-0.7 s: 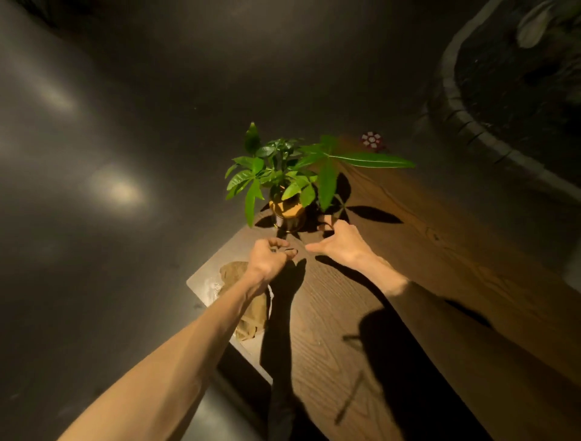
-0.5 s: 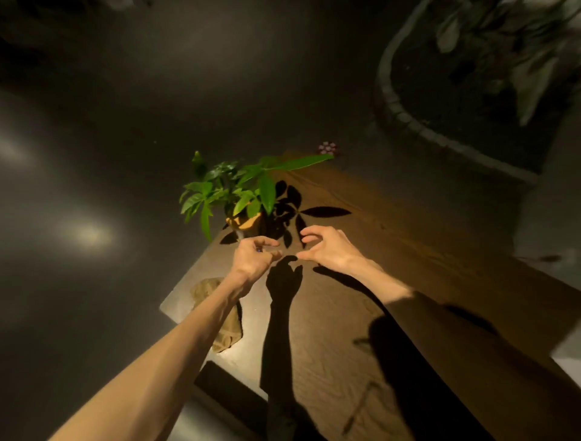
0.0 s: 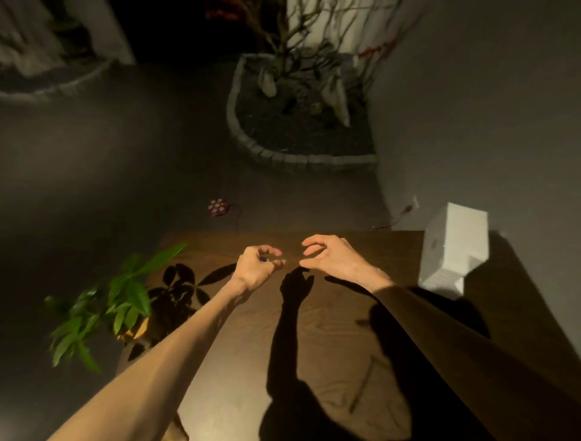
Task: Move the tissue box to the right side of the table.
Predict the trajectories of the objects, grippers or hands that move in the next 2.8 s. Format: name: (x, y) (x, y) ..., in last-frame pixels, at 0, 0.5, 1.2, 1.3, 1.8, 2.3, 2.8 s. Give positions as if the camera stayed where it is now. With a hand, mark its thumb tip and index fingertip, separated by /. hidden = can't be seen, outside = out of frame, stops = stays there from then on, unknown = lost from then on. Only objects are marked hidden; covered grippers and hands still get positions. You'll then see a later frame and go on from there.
white tissue box with organizer compartments: (454, 248) (454, 248) (454, 248) (441, 246) (452, 235) (478, 270) (492, 316)
left hand: (284, 261)/(283, 254) (410, 260)/(410, 261) (494, 265)/(456, 264) (487, 265)/(450, 258) (481, 245)/(465, 254) (499, 295)/(485, 300) (513, 337)/(504, 342)
right hand: (301, 263)/(301, 243) (440, 264)/(444, 255) (496, 281)/(493, 275) (498, 284)/(493, 279) (523, 257)/(529, 259) (538, 298)/(549, 290) (550, 358)/(566, 346)

